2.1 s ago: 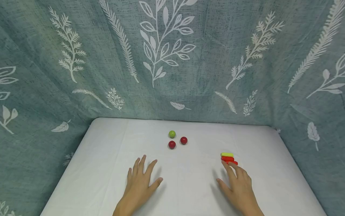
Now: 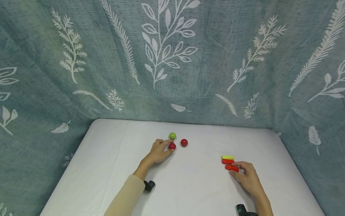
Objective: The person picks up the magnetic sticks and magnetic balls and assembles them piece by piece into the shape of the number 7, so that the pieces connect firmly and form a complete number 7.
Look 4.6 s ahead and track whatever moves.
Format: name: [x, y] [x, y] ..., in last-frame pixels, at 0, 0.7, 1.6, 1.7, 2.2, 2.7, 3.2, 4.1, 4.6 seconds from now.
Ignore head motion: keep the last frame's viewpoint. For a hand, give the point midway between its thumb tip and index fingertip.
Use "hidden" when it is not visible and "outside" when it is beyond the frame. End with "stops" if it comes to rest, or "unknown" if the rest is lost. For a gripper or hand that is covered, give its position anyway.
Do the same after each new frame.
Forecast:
red magnetic ball: [172, 146] [172, 147] [165, 155] [164, 158] [161, 162] stops
red magnetic stick: [232, 168] [232, 168] [218, 168] [215, 168] [202, 168] [192, 166] [186, 165] [175, 163] [173, 163]
left hand: [177, 144] [177, 145] [171, 153] [171, 155] [167, 160] stops
right hand: [233, 166] [234, 167] [219, 166] [217, 166] [204, 167] [194, 165] [189, 164] [178, 162] [176, 162]

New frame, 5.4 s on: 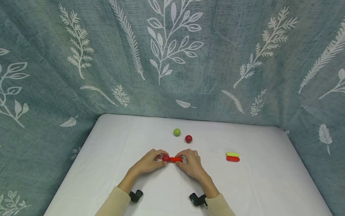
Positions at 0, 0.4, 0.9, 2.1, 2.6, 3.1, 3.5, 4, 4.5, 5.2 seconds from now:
red magnetic ball: [189, 139] [189, 139] [189, 139] [189, 139] [188, 139] [189, 138] [189, 138] [192, 143] [191, 153] [188, 159]
right hand: [179, 158] [179, 158] [180, 157] [193, 137] [192, 138] [192, 138] [192, 137] [195, 143] [194, 152] [192, 157]

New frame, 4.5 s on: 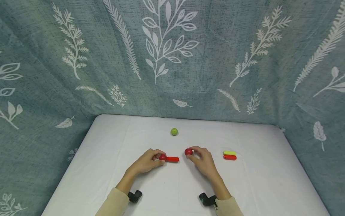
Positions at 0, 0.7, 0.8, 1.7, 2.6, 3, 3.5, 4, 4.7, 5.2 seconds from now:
red magnetic ball: [189, 152] [185, 158] stops
left hand: [170, 157] [170, 157] [170, 157] [170, 157] [179, 156] stops
right hand: [192, 151] [189, 157] [188, 157] [187, 158] [187, 158] [187, 157] [192, 156] [200, 157] [223, 156] [234, 154]

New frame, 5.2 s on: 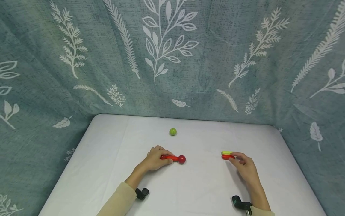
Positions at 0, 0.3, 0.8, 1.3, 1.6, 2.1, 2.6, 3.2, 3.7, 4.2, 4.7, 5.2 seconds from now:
red magnetic stick: [228, 157] [228, 157] [228, 159] [228, 159] [223, 159] [205, 163] [188, 169] [174, 175] [168, 183] stops
right hand: [232, 154] [231, 155] [231, 157] [230, 157] [223, 157] [208, 162] [190, 167] [177, 173] [171, 181] stops

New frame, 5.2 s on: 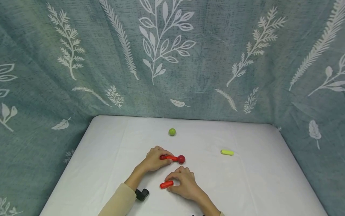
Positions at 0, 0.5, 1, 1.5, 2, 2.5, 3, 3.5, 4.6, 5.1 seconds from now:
yellow-green magnetic stick: [227, 152] [227, 152] [227, 152] [227, 152] [227, 152] [227, 152] [227, 152] [227, 153] [221, 153] [214, 155]
right hand: [170, 182] [172, 181] [189, 173] [213, 165] [225, 156] [230, 150] [229, 150] [228, 150] [223, 152] [217, 154]

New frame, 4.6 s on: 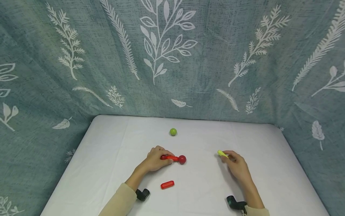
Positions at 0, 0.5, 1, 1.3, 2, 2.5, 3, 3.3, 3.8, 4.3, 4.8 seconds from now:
yellow-green magnetic stick: [223, 154] [216, 156] [211, 159] [209, 161] [200, 165] [193, 169] [187, 171] [184, 171] [180, 170] stops
right hand: [224, 152] [218, 154] [214, 156] [212, 157] [204, 162] [197, 167] [191, 169] [188, 169] [184, 169] stops

